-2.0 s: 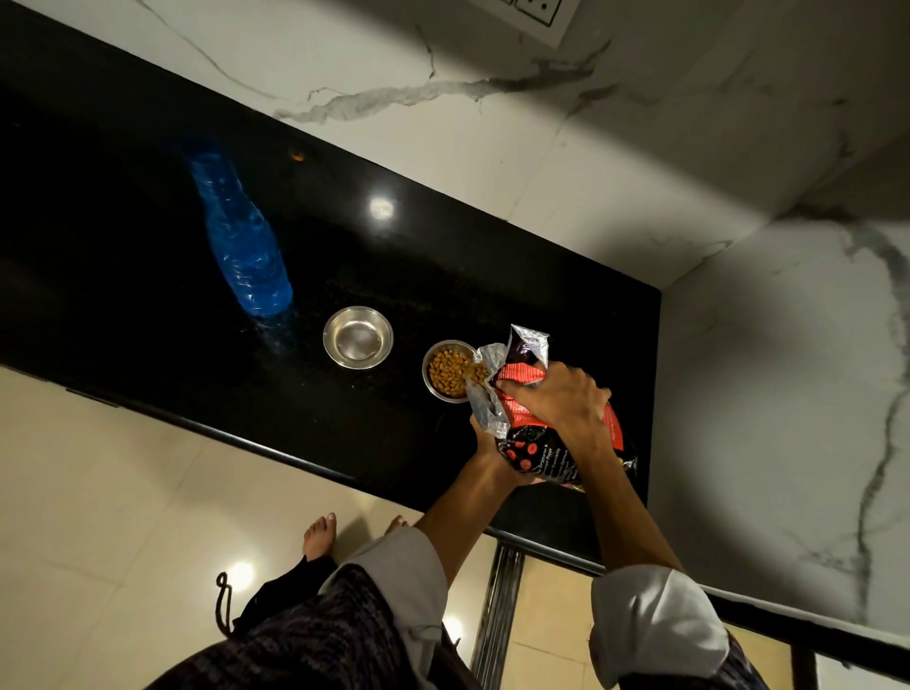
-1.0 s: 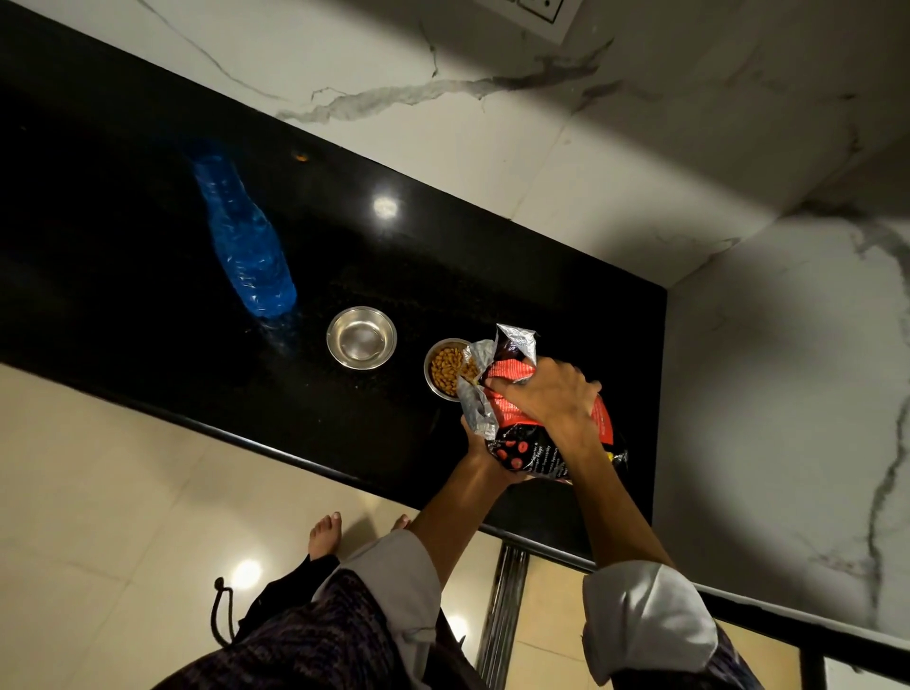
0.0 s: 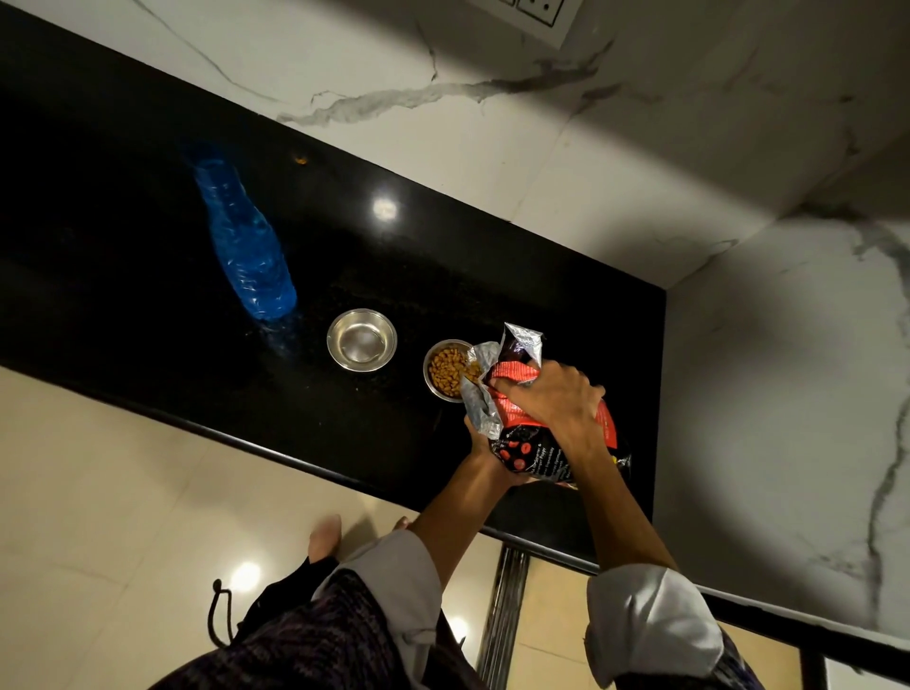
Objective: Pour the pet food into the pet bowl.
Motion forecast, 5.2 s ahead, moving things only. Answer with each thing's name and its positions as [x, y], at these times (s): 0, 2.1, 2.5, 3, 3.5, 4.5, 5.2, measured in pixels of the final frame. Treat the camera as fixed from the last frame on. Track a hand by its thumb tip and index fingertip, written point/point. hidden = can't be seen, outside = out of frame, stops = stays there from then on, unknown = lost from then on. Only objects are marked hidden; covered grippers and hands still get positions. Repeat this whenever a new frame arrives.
red and black pet food bag: [542, 417] [537, 414] [540, 416] [541, 426] [540, 429] [537, 418] [559, 404]
left hand: [481, 412]/[503, 438] [494, 378]/[510, 405] [498, 372]/[513, 404] [489, 401]/[523, 407] [491, 406]/[532, 412] [518, 391]/[539, 412] [534, 373]/[532, 379]
right hand: [493, 380]/[543, 379] [488, 379]/[538, 380] [491, 376]/[543, 375] [498, 377]/[536, 382] [505, 383]/[536, 390] [541, 383]/[557, 377] [601, 384]/[579, 383]

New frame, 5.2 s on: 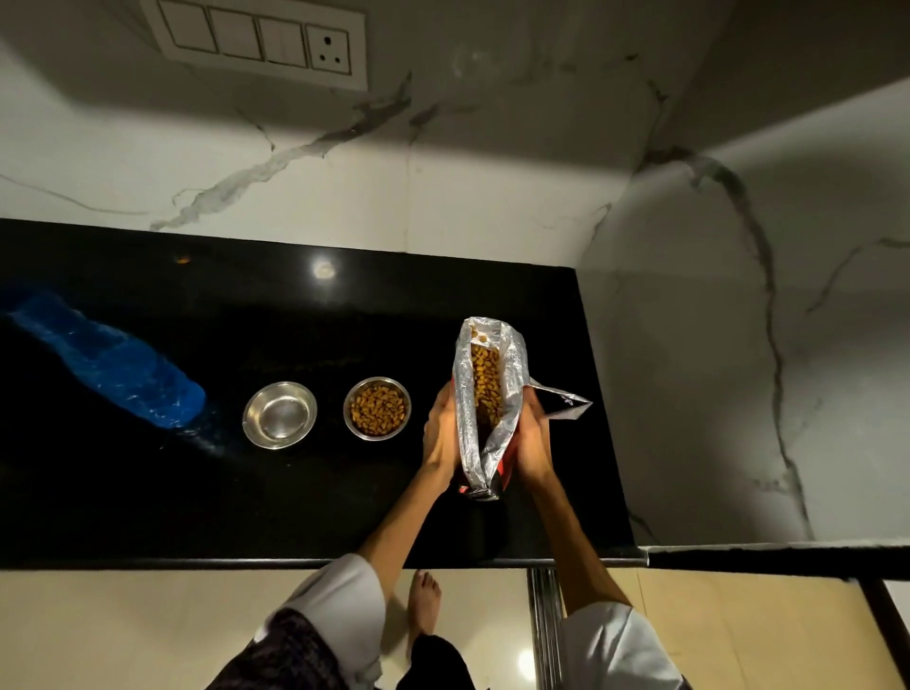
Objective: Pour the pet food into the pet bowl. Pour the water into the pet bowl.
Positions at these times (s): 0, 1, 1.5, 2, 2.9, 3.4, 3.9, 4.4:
left hand: [460, 390]/[467, 395] [463, 371]/[483, 375] [464, 357]/[479, 335] [457, 360]/[479, 337] [436, 453]/[454, 422] [387, 485]/[410, 460] [292, 482]/[309, 454] [205, 439]/[218, 422]

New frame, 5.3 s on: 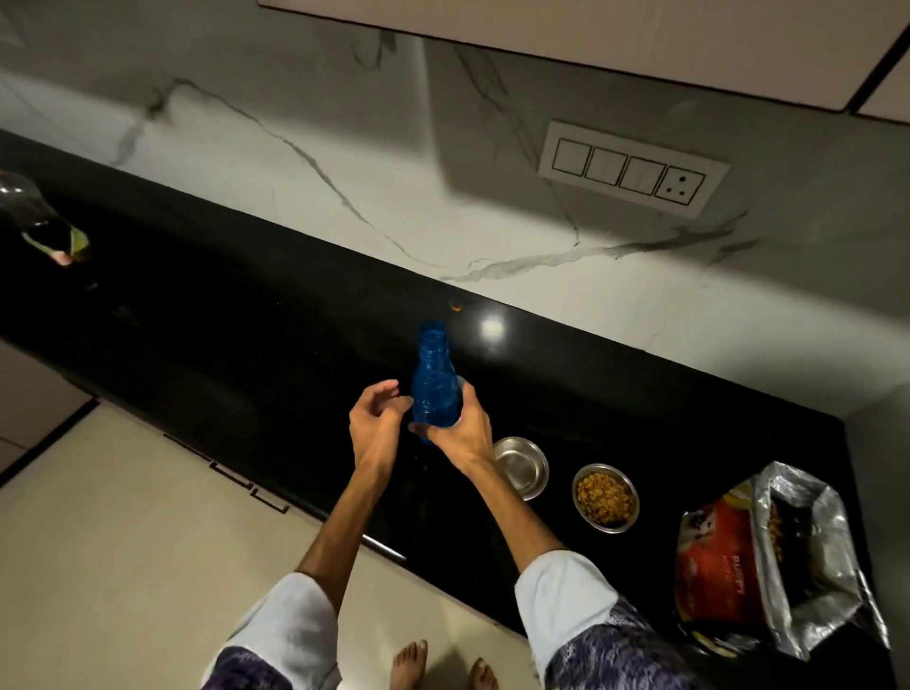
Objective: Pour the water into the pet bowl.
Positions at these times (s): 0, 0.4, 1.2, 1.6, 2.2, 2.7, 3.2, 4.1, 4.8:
blue plastic water bottle: [435, 380] [434, 378] [458, 395] [516, 428] [581, 501] [591, 525] [593, 540] [588, 559] [587, 563]
left hand: [405, 399]/[400, 384] [399, 399]/[395, 380] [410, 428]/[411, 407] [457, 453]/[461, 430] [468, 510]/[466, 465] [471, 518]/[465, 470] [469, 516]/[456, 467] stops
right hand: [407, 428]/[451, 380] [404, 404]/[443, 374] [419, 419]/[467, 392] [474, 452]/[526, 425] [543, 529]/[602, 484] [564, 560]/[619, 516] [571, 578]/[616, 534] [569, 589]/[608, 544] [568, 594]/[606, 547]

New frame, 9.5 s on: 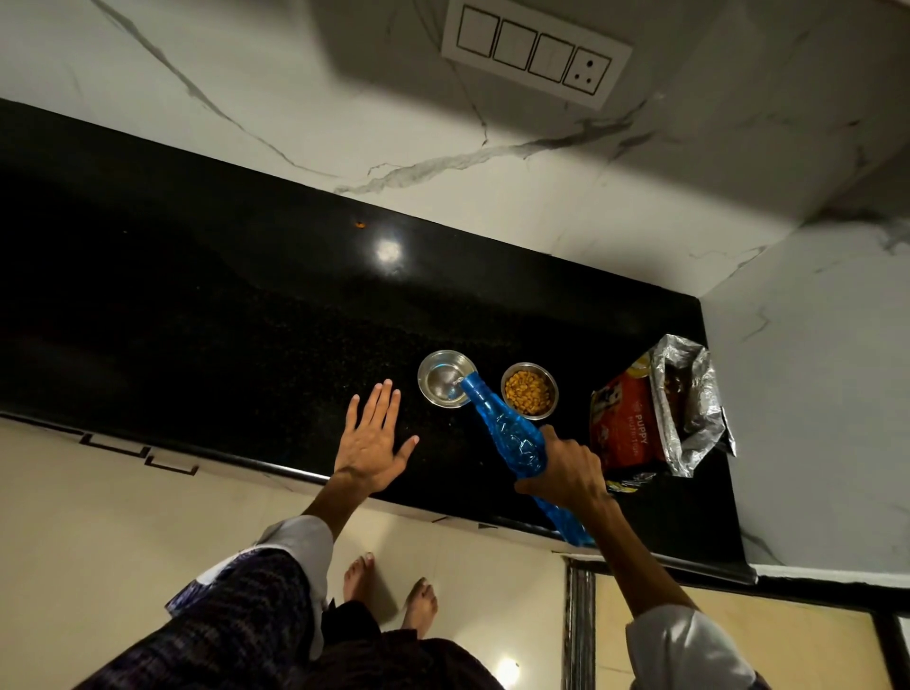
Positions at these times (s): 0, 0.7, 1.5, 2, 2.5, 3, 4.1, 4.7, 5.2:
blue plastic water bottle: [526, 451] [528, 452] [527, 451] [524, 453] [524, 452] [524, 452] [494, 396] [438, 341] [382, 323]
left hand: [412, 436]/[391, 392] [413, 436]/[392, 392] [412, 437]/[391, 394] [412, 436]/[391, 393] [413, 436]/[392, 392] [412, 436]/[391, 393] [414, 436]/[395, 390] [395, 421]/[389, 386] [361, 406]/[349, 370]
right hand: [513, 479]/[541, 433] [515, 481]/[541, 438] [514, 481]/[541, 436] [513, 482]/[540, 438] [511, 482]/[538, 438] [512, 480]/[538, 437] [470, 431]/[504, 380] [407, 376]/[448, 326] [349, 357]/[391, 311]

